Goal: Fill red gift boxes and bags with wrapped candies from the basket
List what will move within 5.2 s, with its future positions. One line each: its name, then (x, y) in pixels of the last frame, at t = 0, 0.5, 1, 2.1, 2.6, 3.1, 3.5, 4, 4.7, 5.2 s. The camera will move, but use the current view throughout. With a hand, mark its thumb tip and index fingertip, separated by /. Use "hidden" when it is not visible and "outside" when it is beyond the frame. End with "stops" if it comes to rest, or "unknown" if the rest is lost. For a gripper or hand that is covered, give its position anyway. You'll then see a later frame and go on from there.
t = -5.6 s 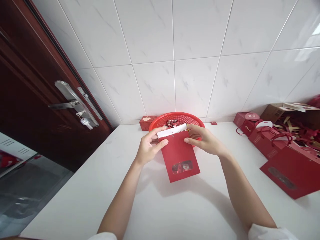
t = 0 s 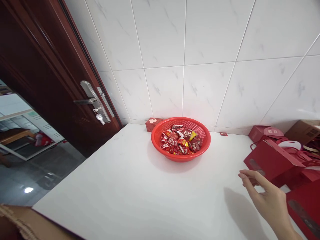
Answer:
red floral gift bag with Chinese characters: hidden hidden hidden (181, 175) (176, 174) (183, 172) (185, 169) stops
right hand: (242, 175)/(241, 175) (240, 175)/(239, 176) (235, 178)/(234, 178) (197, 151)/(197, 152) (181, 145)/(180, 144) (185, 159)/(194, 163) (188, 138)/(190, 143) (183, 155)/(180, 144) (192, 132)/(191, 130) (191, 130)/(190, 129)

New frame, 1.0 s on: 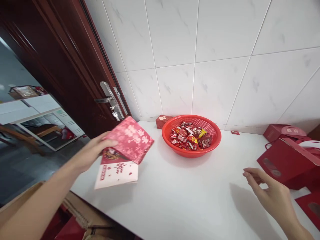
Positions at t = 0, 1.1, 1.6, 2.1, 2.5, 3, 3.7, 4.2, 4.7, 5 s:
right hand: (246, 174)/(245, 174) (208, 145)/(208, 146) (191, 140)/(190, 139) (195, 153)/(204, 157) (198, 134)/(199, 139) (191, 151)/(189, 140) (201, 129)/(200, 127) (200, 127)/(199, 126) (201, 127)/(200, 126) (197, 124)/(198, 126)

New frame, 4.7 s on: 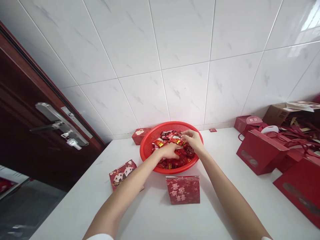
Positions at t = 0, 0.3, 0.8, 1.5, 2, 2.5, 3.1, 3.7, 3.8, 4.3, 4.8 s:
handful of red wrapped candies: (184, 139) (180, 137) (178, 142) (178, 142) (179, 138) (180, 138) (181, 140) (180, 140) (180, 139) (178, 140) (183, 136)
left hand: (178, 158)/(181, 154) (177, 139)/(175, 136) (177, 135)/(176, 133) (178, 137)/(177, 132) (176, 132)/(176, 131) (176, 137)/(176, 130) (178, 142)/(176, 131) (178, 138)/(178, 137) (178, 139)/(178, 138) (178, 138)/(178, 138) (172, 137)/(174, 134)
right hand: (182, 136)/(181, 135) (178, 134)/(179, 135) (173, 141)/(176, 137) (173, 143)/(175, 139) (176, 137)/(181, 137) (175, 136)/(181, 137) (177, 134)/(182, 138) (176, 133)/(181, 137) (176, 133)/(179, 137) (175, 138)/(179, 137) (182, 129)/(186, 134)

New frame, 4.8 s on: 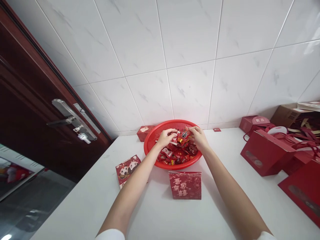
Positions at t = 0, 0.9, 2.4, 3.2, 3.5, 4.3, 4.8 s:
left hand: (176, 135)/(178, 133) (185, 162)/(187, 160) (175, 139)/(181, 135) (177, 140)/(179, 133) (176, 140)/(181, 136) (181, 160)/(183, 158) (179, 151)/(184, 140)

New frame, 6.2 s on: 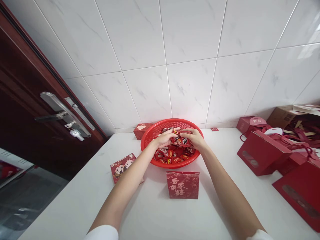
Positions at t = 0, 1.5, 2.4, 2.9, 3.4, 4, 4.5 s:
handful of red wrapped candies: (184, 139) (188, 137) (191, 134) stops
left hand: (179, 136)/(182, 128) (183, 135)/(183, 136) (190, 156)/(192, 149) (177, 145)/(179, 141) (180, 142)/(177, 141) (177, 140)/(177, 140) (184, 153)/(190, 152)
right hand: (179, 134)/(180, 133) (182, 129)/(185, 129) (187, 125)/(191, 126) stops

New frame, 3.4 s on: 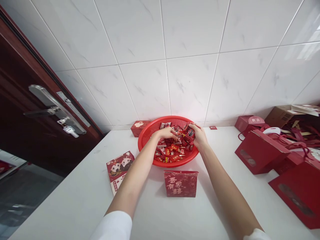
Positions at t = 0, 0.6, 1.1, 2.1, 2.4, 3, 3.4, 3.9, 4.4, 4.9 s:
handful of red wrapped candies: (190, 133) (190, 132) (190, 133) (202, 133) (196, 158) (193, 166) (194, 160) stops
red candy with gold-edged wrapper: hidden hidden hidden (177, 125) (174, 144) (168, 151) (169, 147) (167, 148) (169, 149) (171, 149)
left hand: (178, 140)/(176, 139) (175, 138)/(176, 138) (182, 151)/(189, 150) (179, 119)/(178, 122) (173, 135)/(171, 143) (170, 156)/(167, 169) (171, 152)/(172, 143) (169, 154)/(166, 142) (171, 156)/(168, 140) (172, 155)/(168, 138)
right hand: (187, 124)/(189, 124) (188, 125)/(189, 124) (188, 125)/(190, 124) (195, 117)/(193, 124) (181, 151)/(180, 158) (172, 162)/(178, 174) (179, 151)/(177, 159) (181, 153)/(175, 144) (180, 155)/(172, 141) (181, 156)/(174, 143)

